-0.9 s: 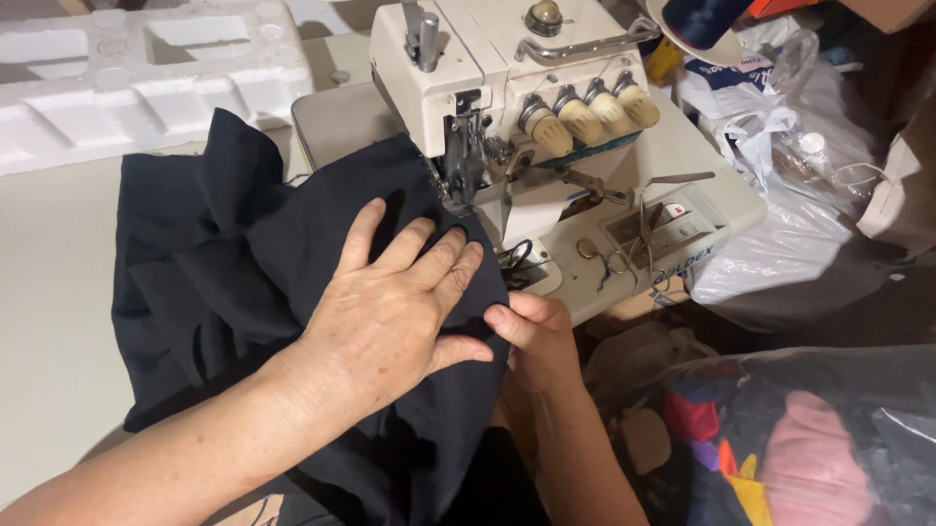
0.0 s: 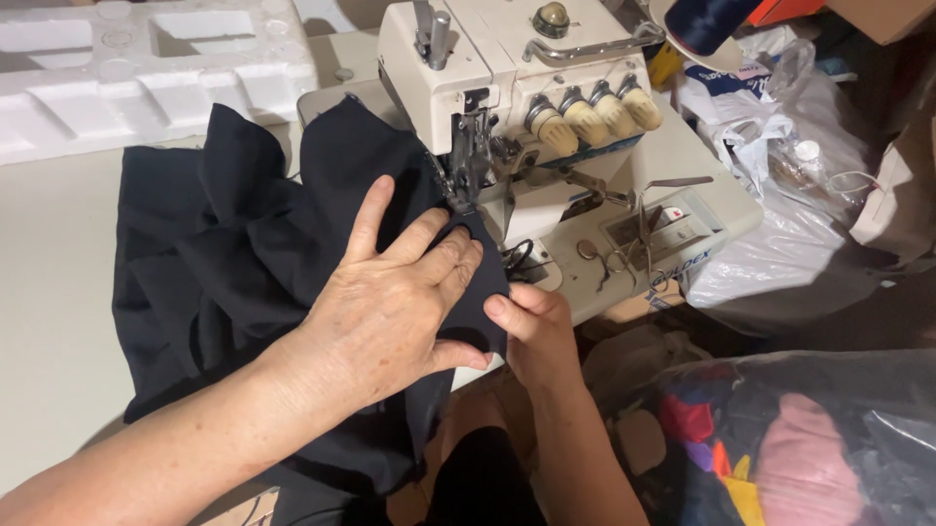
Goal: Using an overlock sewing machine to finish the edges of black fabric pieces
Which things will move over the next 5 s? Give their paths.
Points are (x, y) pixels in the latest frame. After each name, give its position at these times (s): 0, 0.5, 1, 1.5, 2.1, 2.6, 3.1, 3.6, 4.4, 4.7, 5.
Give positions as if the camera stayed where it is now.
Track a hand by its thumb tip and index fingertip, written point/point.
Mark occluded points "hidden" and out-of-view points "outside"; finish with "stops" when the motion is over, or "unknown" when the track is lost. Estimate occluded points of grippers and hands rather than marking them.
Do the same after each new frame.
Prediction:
black fabric piece: (292, 278) (288, 271) (282, 271) (274, 265) (266, 275) (288, 314) (292, 298) (263, 314) (260, 317) (258, 315) (229, 336)
metal scissors: (641, 251) (641, 251) (641, 251) (642, 247) (639, 244) (641, 253) (620, 315) (452, 253) (456, 258) (481, 269) (652, 251)
left hand: (492, 362)/(478, 244) (479, 368)/(477, 250) (473, 365)/(470, 244) (466, 342)/(453, 216) (464, 321)/(424, 187) (402, 217)/(362, 211) (339, 190)/(334, 171) (349, 186)/(338, 203) (340, 188)/(326, 203) (320, 186)/(314, 194) (246, 162)/(276, 171)
right hand: (485, 303)/(488, 309) (483, 287)/(486, 311) (503, 273)/(481, 281) (625, 257)/(644, 239) (624, 265)/(643, 268) (640, 287)/(656, 280) (580, 337)/(604, 296) (455, 257)/(437, 263) (433, 271)/(437, 284) (463, 302)/(467, 281) (612, 268)/(656, 275)

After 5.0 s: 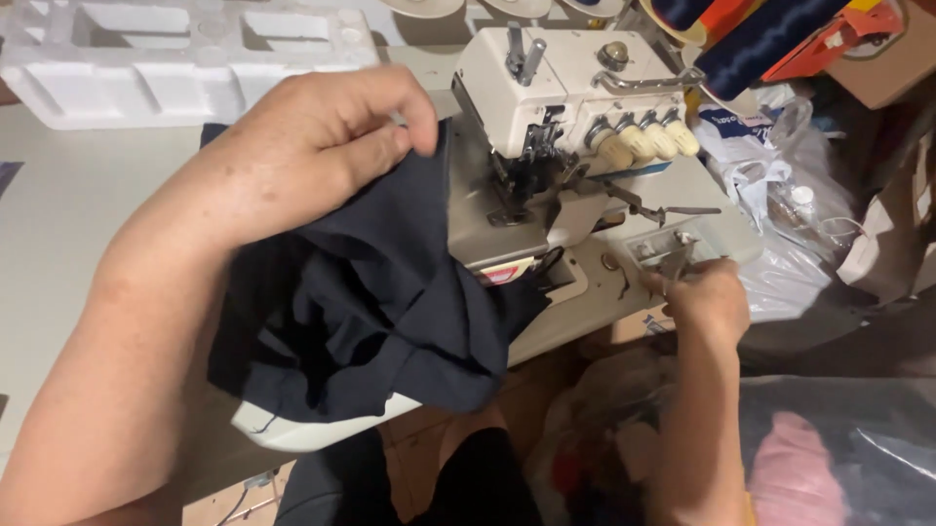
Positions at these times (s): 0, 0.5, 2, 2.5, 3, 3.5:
black fabric piece: (366, 285) (350, 284) (420, 351) (459, 344) (479, 338) (475, 336)
left hand: (403, 143)/(424, 153) (422, 163)/(459, 135) (481, 232)/(537, 232) (520, 259)/(541, 253) (536, 271)/(551, 250) (537, 272)/(555, 243)
right hand: (643, 278)/(681, 288) (506, 438)/(498, 390) (540, 289)/(555, 276) (561, 294)/(547, 246) (573, 268)/(565, 222) (567, 270)/(550, 217)

